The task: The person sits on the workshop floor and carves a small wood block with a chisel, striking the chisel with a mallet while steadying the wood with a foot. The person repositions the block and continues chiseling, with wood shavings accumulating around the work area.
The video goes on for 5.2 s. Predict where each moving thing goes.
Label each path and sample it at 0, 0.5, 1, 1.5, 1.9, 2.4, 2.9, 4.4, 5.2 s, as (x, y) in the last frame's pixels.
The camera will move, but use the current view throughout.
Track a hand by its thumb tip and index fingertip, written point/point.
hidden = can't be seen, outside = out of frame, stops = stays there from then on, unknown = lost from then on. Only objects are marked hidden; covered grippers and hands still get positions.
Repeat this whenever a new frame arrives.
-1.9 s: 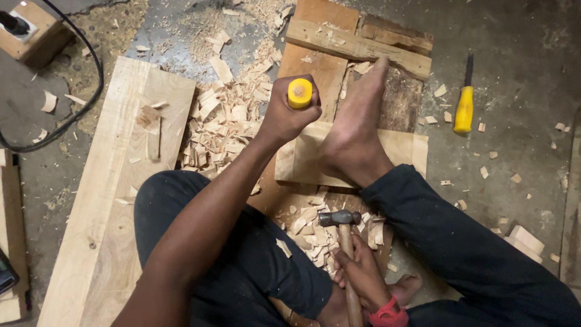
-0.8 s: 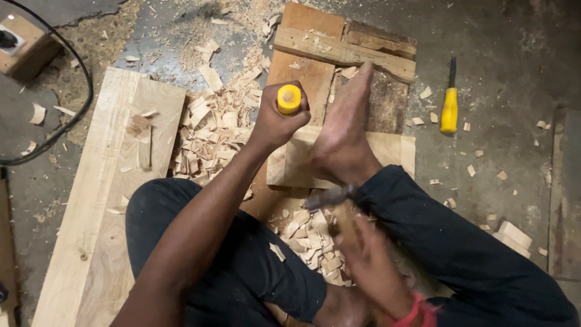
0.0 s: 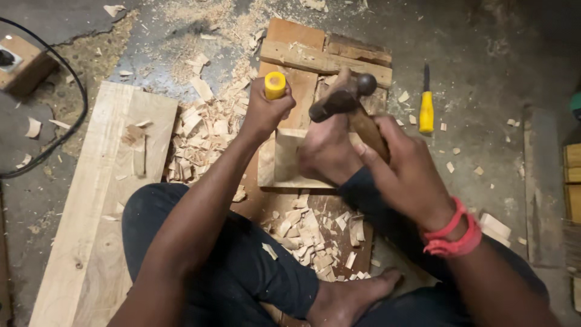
wide chisel with yellow handle: (275, 90) (275, 105) (271, 115) (276, 118) (270, 102) (274, 125) (281, 125) (273, 123) (273, 120)
ball-peen hammer with wooden handle: (370, 138) (372, 157) (368, 154) (441, 108) (346, 134) (371, 154) (370, 112) (347, 157) (381, 191)
left hand: (294, 103)/(288, 101) (293, 116)/(285, 114) (290, 125)/(284, 124) (294, 126)/(287, 126) (294, 111)/(284, 112) (292, 133)/(286, 132) (296, 137)/(290, 135) (294, 135)/(288, 135) (292, 133)/(286, 133)
right hand: (362, 148)/(369, 134) (360, 167)/(365, 149) (358, 163)/(366, 154) (309, 135)/(356, 65) (339, 148)/(341, 121) (357, 162)/(374, 152) (336, 128)/(349, 93) (345, 173)/(351, 155) (364, 198)/(375, 190)

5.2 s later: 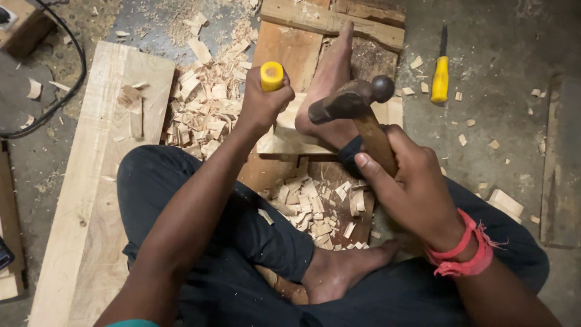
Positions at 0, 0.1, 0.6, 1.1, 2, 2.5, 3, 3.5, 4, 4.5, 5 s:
wide chisel with yellow handle: (271, 80) (276, 88) (273, 96) (269, 103) (266, 86) (273, 117) (276, 121) (243, 75) (264, 63) (265, 58) (265, 57)
ball-peen hammer with wooden handle: (379, 150) (383, 151) (383, 159) (379, 155) (353, 124) (375, 144) (372, 126) (357, 241) (346, 241) stops
left hand: (291, 95)/(286, 95) (294, 98)/(287, 98) (294, 103)/(287, 103) (290, 113)/(283, 113) (287, 100)/(283, 97) (292, 126)/(284, 126) (293, 133)/(287, 129) (269, 84)/(261, 80) (284, 73)/(277, 71) (287, 68)/(280, 65) (288, 65)/(280, 64)
right hand: (360, 157)/(374, 150) (362, 160)/(375, 152) (364, 166)/(371, 158) (353, 159)/(364, 150) (347, 137)/(363, 130) (357, 155)/(379, 153) (340, 132)/(340, 97) (343, 226)/(341, 224) (333, 235)/(334, 237) (332, 234)/(333, 238) (336, 246)/(339, 233)

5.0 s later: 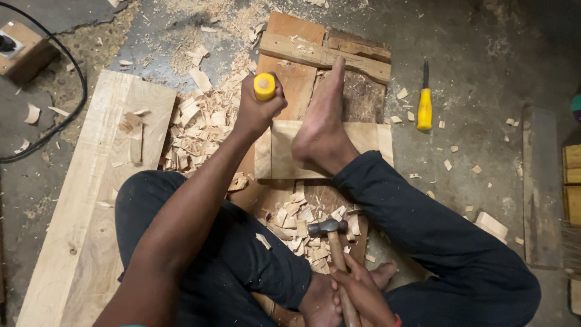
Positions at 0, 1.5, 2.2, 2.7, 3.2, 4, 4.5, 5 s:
wide chisel with yellow handle: (265, 90) (274, 94) (276, 98) (276, 92) (275, 94) (271, 95) (274, 109) (276, 109)
ball-peen hammer with wooden handle: (340, 266) (441, 83) (505, 82) (503, 120) (351, 125) (375, 159) (451, 105) (481, 112)
left hand: (286, 97)/(279, 97) (292, 104)/(286, 102) (293, 107)/(285, 105) (294, 102)/(289, 99) (291, 103)/(286, 99) (289, 108)/(283, 106) (291, 120)/(284, 119) (292, 121)/(284, 118)
right hand: (331, 270)/(333, 257) (273, 64)/outside (273, 72)/outside (356, 117)/(367, 64) (348, 150)/(350, 105) (374, 192)/(377, 147) (398, 124)/(409, 67) (340, 127)/(348, 108)

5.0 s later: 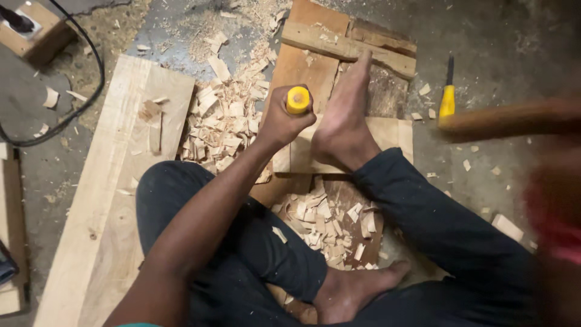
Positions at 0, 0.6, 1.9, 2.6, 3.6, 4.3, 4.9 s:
wide chisel with yellow handle: (298, 103) (294, 106) (294, 104) (296, 106) (292, 117) (296, 118) (290, 86)
ball-peen hammer with wooden handle: (527, 120) (356, 122) (532, 128) (498, 112) (502, 133) (528, 139) (395, 186)
left hand: (313, 115)/(306, 112) (311, 113)/(305, 111) (311, 115)/(304, 114) (313, 119)/(307, 116) (310, 129)/(303, 125) (312, 131)/(305, 128) (307, 94)/(301, 102)
right hand: (370, 127)/(379, 107) (370, 149)/(378, 135) (481, 131)/(461, 162) (415, 125)/(415, 125) (455, 169)/(458, 196) (351, 152)/(363, 145) (385, 212)/(385, 214)

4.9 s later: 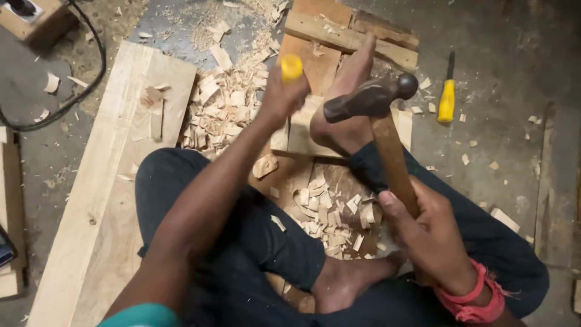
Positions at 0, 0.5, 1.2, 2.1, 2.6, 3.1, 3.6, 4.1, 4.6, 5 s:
wide chisel with yellow handle: (291, 75) (291, 106) (295, 124) (262, 100) (242, 80) (250, 84) (259, 83) (240, 98) (241, 100) (250, 102)
ball-peen hammer with wooden handle: (395, 173) (405, 189) (354, 155) (370, 226) (358, 237) (338, 107) (275, 3) (267, 20) outside (210, 8)
left hand: (308, 84)/(303, 92) (308, 119)/(302, 118) (310, 133)/(305, 130) (282, 105)/(276, 100) (226, 51)/(224, 50) (239, 59)/(237, 59) (257, 65)/(256, 64) (225, 78)/(226, 84) (229, 81)/(227, 85) (240, 83)/(241, 90)
right hand: (384, 197)/(384, 201) (393, 214)/(390, 216) (358, 171)/(376, 165) (364, 239)/(364, 247) (348, 229)/(350, 225) (315, 109)/(311, 85) (225, 20)/(190, 4) (253, 37)/outside (198, 0)/outside (194, 21)/outside

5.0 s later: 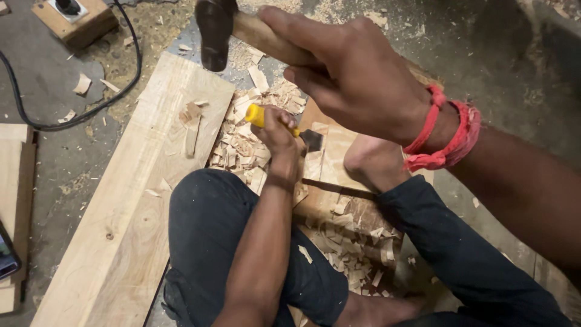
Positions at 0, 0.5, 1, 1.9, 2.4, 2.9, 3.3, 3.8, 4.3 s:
wide chisel with yellow handle: (282, 126) (289, 129) (271, 145) (289, 146) (277, 156) (283, 161) (288, 165) (280, 171) (280, 170)
ball-peen hammer with wooden handle: (309, 56) (334, 77) (351, 84) (330, 92) (353, 125) (310, 100) (303, 129) (361, 151) (337, 156)
left hand: (275, 107)/(275, 114) (284, 109)/(285, 111) (251, 125)/(255, 134) (281, 126)/(282, 132) (268, 137)/(268, 145) (274, 142)/(273, 144) (280, 149)/(279, 153) (267, 156)/(269, 160) (285, 164)/(277, 159)
right hand: (287, 64)/(263, 7) (289, 85)/(263, 74) (328, 96)/(313, 49) (291, 104)/(277, 91) (331, 136)/(318, 94) (288, 116)/(271, 54) (280, 142)/(258, 115) (342, 154)/(326, 112) (294, 165)/(271, 136)

